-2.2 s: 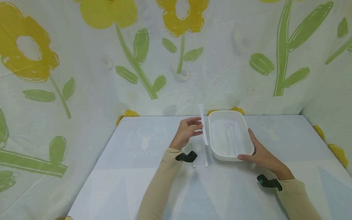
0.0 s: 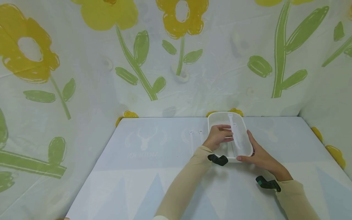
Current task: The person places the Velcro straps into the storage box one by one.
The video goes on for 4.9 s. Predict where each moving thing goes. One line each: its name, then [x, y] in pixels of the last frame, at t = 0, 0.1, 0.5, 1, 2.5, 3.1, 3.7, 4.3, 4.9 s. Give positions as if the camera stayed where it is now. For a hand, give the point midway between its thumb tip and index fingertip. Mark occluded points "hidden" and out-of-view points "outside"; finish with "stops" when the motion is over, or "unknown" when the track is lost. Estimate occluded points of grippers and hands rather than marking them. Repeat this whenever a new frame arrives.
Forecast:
white Velcro strap: [233, 131] [233, 132] [235, 134] [236, 136] [236, 139] stops
left hand: [233, 131] [233, 131] [234, 132] [235, 133] [235, 135] [235, 133] [233, 129] [225, 126] [214, 124]

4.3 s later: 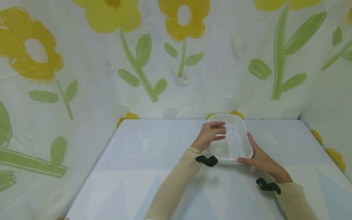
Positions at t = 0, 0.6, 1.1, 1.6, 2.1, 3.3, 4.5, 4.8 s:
white Velcro strap: [192, 137] [192, 137] [192, 137] [192, 137] [192, 137] [192, 137] [193, 144] [194, 143]
left hand: [226, 127] [214, 126] [202, 128] [189, 128] [185, 132] [188, 141] [186, 146] [185, 148]

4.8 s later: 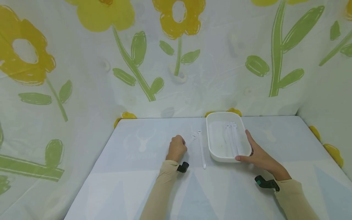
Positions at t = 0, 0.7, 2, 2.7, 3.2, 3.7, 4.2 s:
white Velcro strap: [188, 146] [188, 146] [188, 145] [189, 142] [192, 138] [195, 135] [199, 132]
left hand: [183, 147] [185, 146] [187, 139] [187, 136] [190, 132] [193, 128] [197, 126]

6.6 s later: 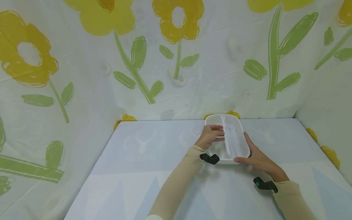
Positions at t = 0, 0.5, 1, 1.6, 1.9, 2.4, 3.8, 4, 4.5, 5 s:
white Velcro strap: [225, 135] [227, 137] [228, 138] [229, 139] [229, 139] [230, 143] stops
left hand: [224, 131] [225, 132] [226, 133] [227, 133] [227, 133] [227, 133] [218, 126] [216, 124] [205, 123] [197, 125]

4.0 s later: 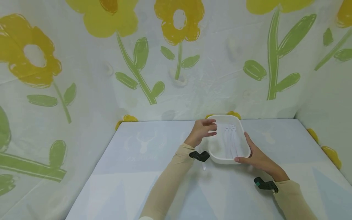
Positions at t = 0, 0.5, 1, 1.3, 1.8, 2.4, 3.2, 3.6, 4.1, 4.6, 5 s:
white Velcro strap: [203, 164] [203, 164] [203, 164] [203, 164] [203, 164] [203, 164] [203, 164] [203, 164] [201, 151] [197, 148] [196, 148]
left hand: [216, 124] [206, 123] [198, 125] [194, 127] [192, 131] [192, 136] [196, 140] [199, 142] [199, 145] [195, 145] [196, 146]

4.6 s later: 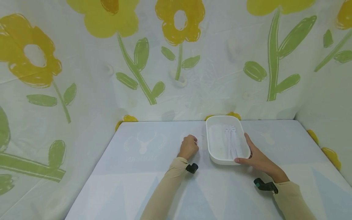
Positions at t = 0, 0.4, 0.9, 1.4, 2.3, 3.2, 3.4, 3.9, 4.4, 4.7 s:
white Velcro strap: [198, 149] [197, 148] [196, 148] [194, 148] [193, 147] [193, 144] [194, 143] [197, 140] [200, 137] [203, 136]
left hand: [195, 145] [196, 147] [194, 146] [194, 144] [193, 141] [193, 137] [193, 136] [195, 133] [198, 130] [201, 129]

